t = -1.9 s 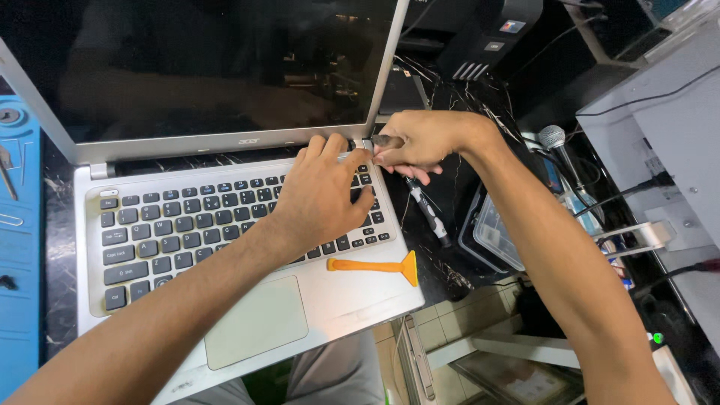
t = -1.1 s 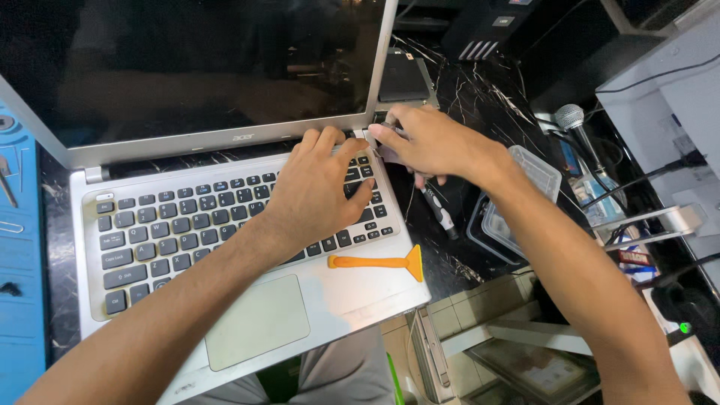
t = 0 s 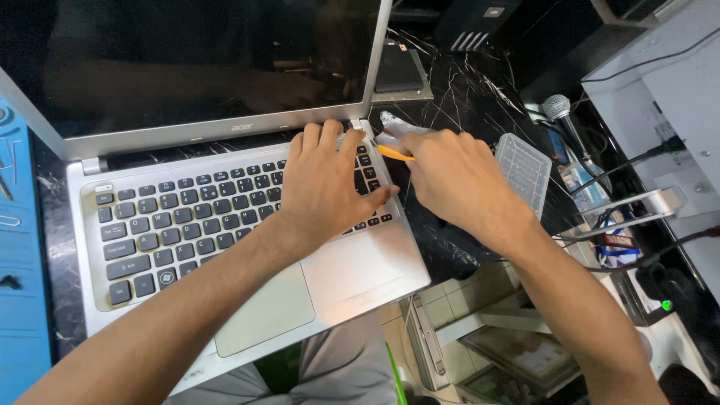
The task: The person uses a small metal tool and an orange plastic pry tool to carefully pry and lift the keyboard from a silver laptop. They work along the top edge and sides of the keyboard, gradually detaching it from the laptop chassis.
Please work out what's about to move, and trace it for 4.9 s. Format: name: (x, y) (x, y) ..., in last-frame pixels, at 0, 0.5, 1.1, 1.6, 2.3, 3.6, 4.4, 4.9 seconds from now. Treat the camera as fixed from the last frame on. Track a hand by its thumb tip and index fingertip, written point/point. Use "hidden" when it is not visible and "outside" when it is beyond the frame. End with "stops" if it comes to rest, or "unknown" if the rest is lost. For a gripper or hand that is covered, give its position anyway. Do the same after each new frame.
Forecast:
orange plastic pry tool: (398, 155) (387, 143) (380, 146) (394, 141) (416, 134) (409, 126) (390, 143) (421, 156)
left hand: (390, 192)/(358, 137) (387, 189)/(358, 133) (384, 191)/(359, 133) (385, 192)/(360, 142) (397, 187)/(361, 132) (370, 167)/(362, 143) (365, 170)/(358, 147) (350, 171)/(350, 146)
right hand: (414, 163)/(410, 162) (400, 148)/(407, 152) (387, 145)/(397, 155) (383, 139)/(384, 135) (412, 150)/(409, 113) (375, 124)/(380, 124) (365, 134)/(374, 142) (388, 168)/(394, 167)

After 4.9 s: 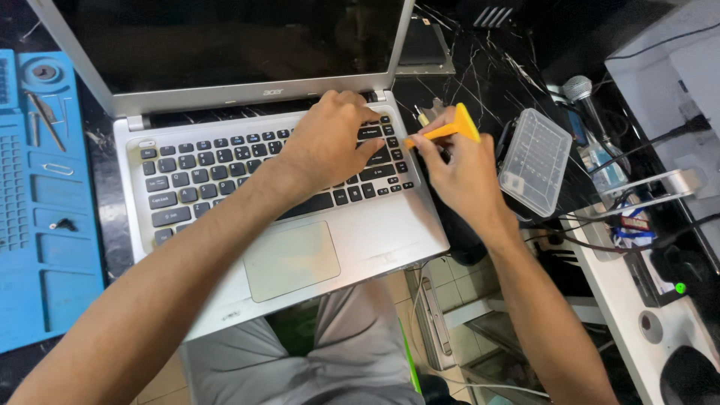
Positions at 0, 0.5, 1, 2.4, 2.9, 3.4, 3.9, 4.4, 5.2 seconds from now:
orange plastic pry tool: (446, 129) (397, 163) (340, 197) (330, 278) (362, 218) (339, 206) (338, 218) (347, 232) (344, 198)
left hand: (375, 143)/(376, 118) (272, 212)/(284, 155) (257, 229)/(266, 165) (285, 221)/(285, 177) (288, 220)/(286, 174) (267, 213)/(286, 173) (268, 217)/(286, 174) (282, 222)/(286, 176) (283, 222)/(285, 178)
right hand: (414, 138)/(421, 137) (370, 186)/(392, 164) (306, 209)/(322, 199) (312, 259)/(306, 250) (338, 217)/(345, 213) (309, 217)/(314, 212) (303, 229)/(301, 220) (318, 237)/(311, 224) (312, 215)/(315, 209)

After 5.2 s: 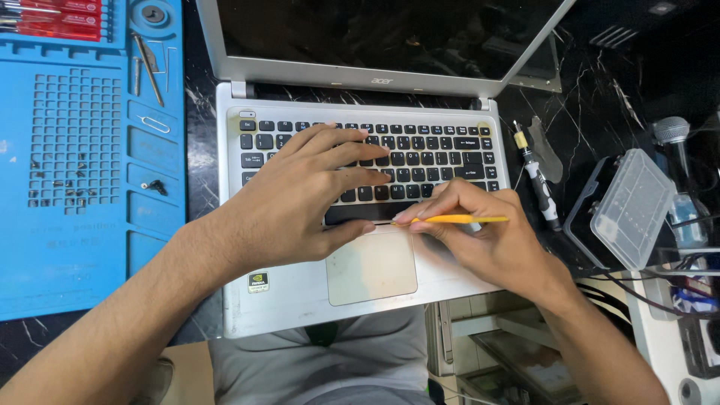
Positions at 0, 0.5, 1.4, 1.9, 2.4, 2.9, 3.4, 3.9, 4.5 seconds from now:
orange plastic pry tool: (453, 219) (475, 231) (481, 236) (471, 259) (523, 229) (565, 237) (475, 220) (454, 231) (439, 204)
left hand: (376, 228)/(386, 182) (374, 230)/(387, 182) (372, 231)/(386, 183) (377, 232)/(388, 183) (377, 233)/(392, 185) (399, 226)/(417, 169) (388, 200)/(428, 172) (381, 201)/(416, 172) (376, 202)/(414, 173)
right hand: (412, 230)/(418, 224) (430, 232)/(436, 229) (440, 234)/(435, 229) (436, 245)/(428, 240) (476, 231)/(483, 226) (517, 229)/(525, 226) (430, 228)/(434, 223) (412, 224)/(411, 229) (401, 223)/(399, 220)

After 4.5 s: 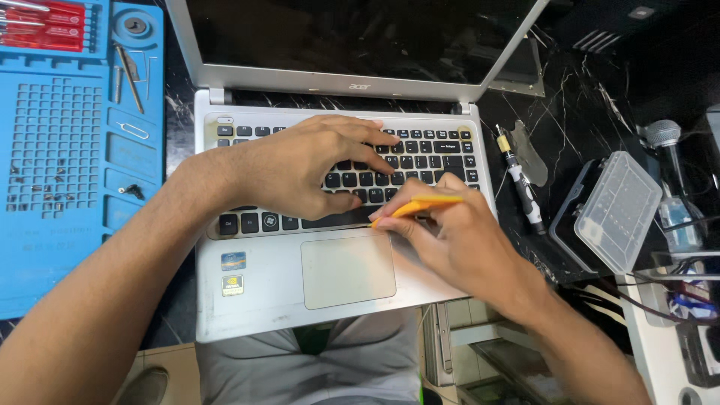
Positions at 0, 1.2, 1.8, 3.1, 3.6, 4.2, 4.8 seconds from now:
orange plastic pry tool: (416, 207) (439, 230) (436, 206) (445, 222) (450, 219) (449, 224) (447, 257)
left hand: (355, 205)/(393, 176) (359, 227)/(394, 174) (359, 229)/(391, 173) (384, 228)/(404, 170) stops
right hand: (379, 226)/(377, 223) (406, 228)/(400, 227) (402, 224)/(400, 221) (409, 226)/(400, 228) (410, 227)/(402, 224) (414, 220)/(406, 226) (415, 240)/(412, 236)

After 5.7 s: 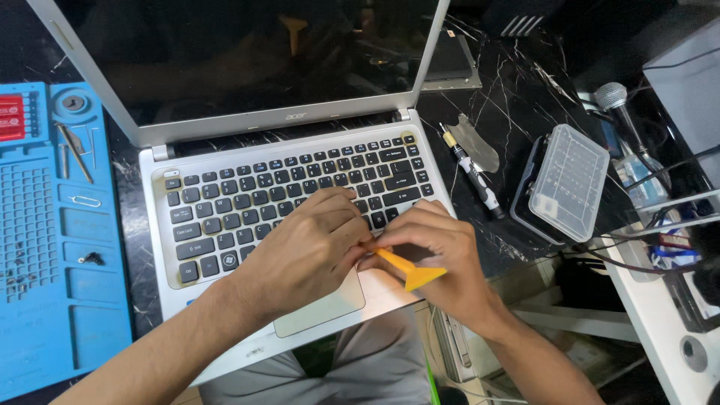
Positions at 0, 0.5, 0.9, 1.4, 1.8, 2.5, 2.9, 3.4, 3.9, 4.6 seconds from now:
orange plastic pry tool: (404, 266) (383, 259) (382, 262) (355, 213) (344, 173) (342, 183) (405, 229) (421, 255) (405, 261) (405, 261)
flat metal pry tool: (475, 144) (475, 144) (471, 131) (454, 167) (433, 213) (448, 228) (502, 212) (492, 206) (514, 196) (492, 212)
left hand: (370, 241)/(366, 243) (369, 245)/(362, 246) (368, 241)/(362, 246) (365, 237)/(367, 226) (331, 196)/(305, 206) (334, 191)/(309, 188) (388, 239)/(379, 226) (410, 266)/(396, 249) (374, 223)/(321, 255) (281, 263)/(302, 243)
right hand: (360, 267)/(370, 249) (478, 142)/(491, 122) (463, 145)/(478, 126) (502, 105)/(501, 110) (423, 219)/(412, 199) (436, 232)/(426, 219) (512, 212)/(450, 221) (472, 214)/(480, 209) (481, 191)/(488, 191) (470, 190)/(477, 194)

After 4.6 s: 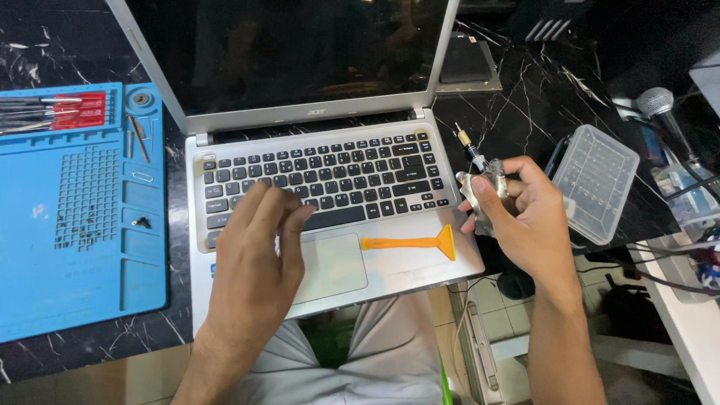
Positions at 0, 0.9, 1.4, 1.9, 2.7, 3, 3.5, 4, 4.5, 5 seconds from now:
flat metal pry tool: (483, 191) (484, 191) (474, 187) (494, 138) (418, 115) (411, 115) (404, 123) (403, 121) (399, 117) (393, 118)
right hand: (474, 179)/(482, 185) (473, 177)/(485, 182) (463, 175)/(474, 174) (472, 148)/(484, 127) (408, 119)/(408, 118) (406, 118)/(409, 116) (406, 123)/(406, 124) (403, 122)/(406, 122) (400, 124)/(424, 125) (399, 121)/(418, 127)

